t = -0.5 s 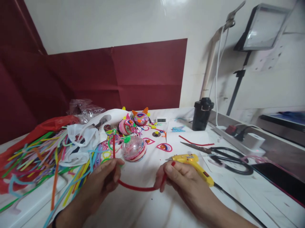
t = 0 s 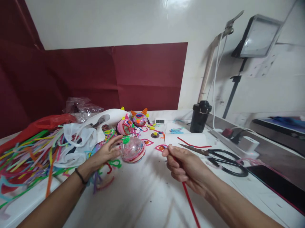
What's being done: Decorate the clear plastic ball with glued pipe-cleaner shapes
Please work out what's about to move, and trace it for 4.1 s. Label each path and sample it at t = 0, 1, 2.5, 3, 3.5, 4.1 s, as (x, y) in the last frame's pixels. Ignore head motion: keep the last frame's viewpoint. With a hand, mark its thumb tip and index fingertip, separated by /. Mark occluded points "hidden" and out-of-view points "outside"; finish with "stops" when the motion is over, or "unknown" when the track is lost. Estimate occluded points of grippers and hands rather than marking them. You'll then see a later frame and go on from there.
clear plastic ball with green cap and pink stripes: (132, 149) (141, 155) (147, 163) (145, 158) (144, 155) (144, 154)
long red pipe cleaner: (189, 200) (176, 190) (189, 192) (189, 192) (187, 188) (165, 187)
left hand: (122, 151)/(124, 137) (137, 166)/(135, 143) (145, 179)/(141, 148) (144, 172)/(139, 145) (142, 165)/(135, 142) (162, 189)/(164, 190)
right hand: (165, 144)/(164, 154) (148, 152)/(157, 157) (156, 167)/(161, 163) (156, 160)/(161, 160) (163, 141)/(162, 149) (183, 135)/(177, 134)

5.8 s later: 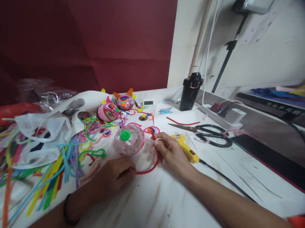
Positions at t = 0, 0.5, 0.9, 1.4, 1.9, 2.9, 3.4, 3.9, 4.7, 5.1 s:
clear plastic ball with green cap and pink stripes: (129, 139) (129, 139) (129, 138) (129, 139) (131, 143) (132, 145) (132, 144) (132, 145) stops
long red pipe cleaner: (144, 172) (131, 184) (126, 181) (127, 184) (127, 186) (127, 186) (128, 186) (130, 185) stops
left hand: (135, 170)/(134, 176) (124, 152)/(111, 126) (129, 150)/(118, 126) (126, 146)/(120, 129) (123, 145)/(123, 131) (129, 147)/(126, 134) (119, 143)/(123, 131) unknown
right hand: (152, 140)/(153, 140) (147, 146)/(148, 142) (142, 152)/(146, 145) (143, 150)/(142, 145) (143, 149)/(144, 143) (140, 148)/(143, 150) (142, 147)/(143, 150) (143, 147)/(146, 145) (142, 153)/(143, 144) (142, 149)/(143, 144)

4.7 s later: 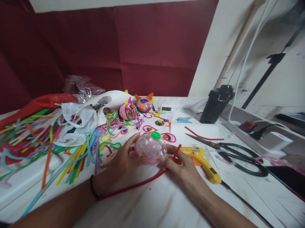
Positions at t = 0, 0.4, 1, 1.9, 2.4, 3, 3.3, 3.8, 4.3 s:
clear plastic ball with green cap and pink stripes: (151, 148) (152, 147) (152, 147) (151, 147) (151, 146) (147, 149) (146, 151) (146, 151) (150, 154)
long red pipe cleaner: (144, 182) (144, 183) (145, 182) (145, 189) (149, 187) (150, 192) (152, 192) (176, 193) (175, 194)
right hand: (160, 156)/(160, 147) (161, 152)/(159, 147) (162, 153)/(158, 148) (158, 159)/(159, 153) (160, 159)/(161, 143) (160, 165)/(160, 144) (161, 166)/(159, 143) (165, 148)/(162, 162) (160, 156)/(159, 163)

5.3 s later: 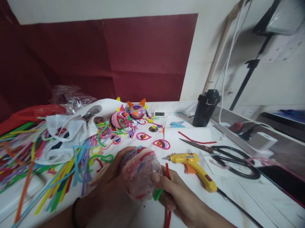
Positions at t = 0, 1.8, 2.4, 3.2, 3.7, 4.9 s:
long red pipe cleaner: (169, 217) (161, 218) (161, 220) (169, 220) (175, 213) outside
right hand: (150, 173)/(152, 181) (150, 190)/(145, 175) (147, 185)/(145, 175) (151, 187)/(141, 162) (152, 186)/(144, 158) (146, 209)/(147, 153)

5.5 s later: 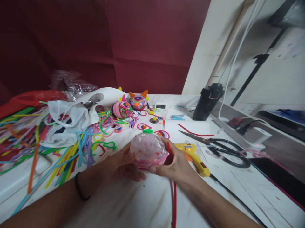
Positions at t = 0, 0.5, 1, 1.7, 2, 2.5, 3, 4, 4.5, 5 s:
clear plastic ball with green cap and pink stripes: (148, 151) (149, 152) (149, 153) (150, 152) (150, 152) (149, 151) (152, 153) (150, 151) (152, 158) (152, 158)
long red pipe cleaner: (175, 196) (176, 197) (181, 204) (186, 206) (186, 205) (185, 198) (187, 198) (187, 193) (190, 197) (191, 198)
left hand: (136, 151)/(148, 148) (139, 158)/(141, 137) (146, 173)/(145, 140) (148, 168)/(144, 139) (148, 168)/(145, 139) (148, 168)/(141, 136) (148, 178)/(139, 134) (146, 170)/(141, 139) (141, 166)/(138, 140) (145, 166)/(145, 142)
right hand: (150, 169)/(154, 136) (150, 165)/(151, 141) (148, 176)/(158, 135) (149, 174)/(158, 136) (148, 172)/(160, 137) (155, 159)/(160, 139) (157, 157)/(160, 138) (160, 154)/(161, 139) (156, 162)/(158, 142) (157, 165)/(158, 142)

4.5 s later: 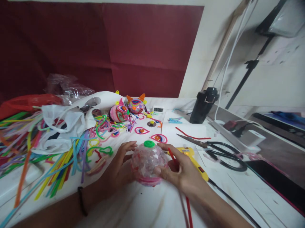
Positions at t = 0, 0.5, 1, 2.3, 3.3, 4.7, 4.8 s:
clear plastic ball with green cap and pink stripes: (149, 163) (149, 164) (148, 162) (145, 163) stops
long red pipe cleaner: (188, 205) (190, 206) (192, 208) (189, 206) (188, 202) (190, 212) (190, 213)
left hand: (138, 173)/(136, 145) (142, 173)/(143, 147) (140, 162)/(142, 147) (143, 183)/(137, 147) (143, 190)/(133, 140) (146, 186)/(141, 146) (147, 186)/(140, 145)
right hand: (154, 168)/(156, 147) (155, 171)/(155, 147) (156, 166)/(160, 146) (152, 178)/(158, 149) (152, 183)/(152, 152) (150, 182)/(149, 151) (150, 181)/(149, 150)

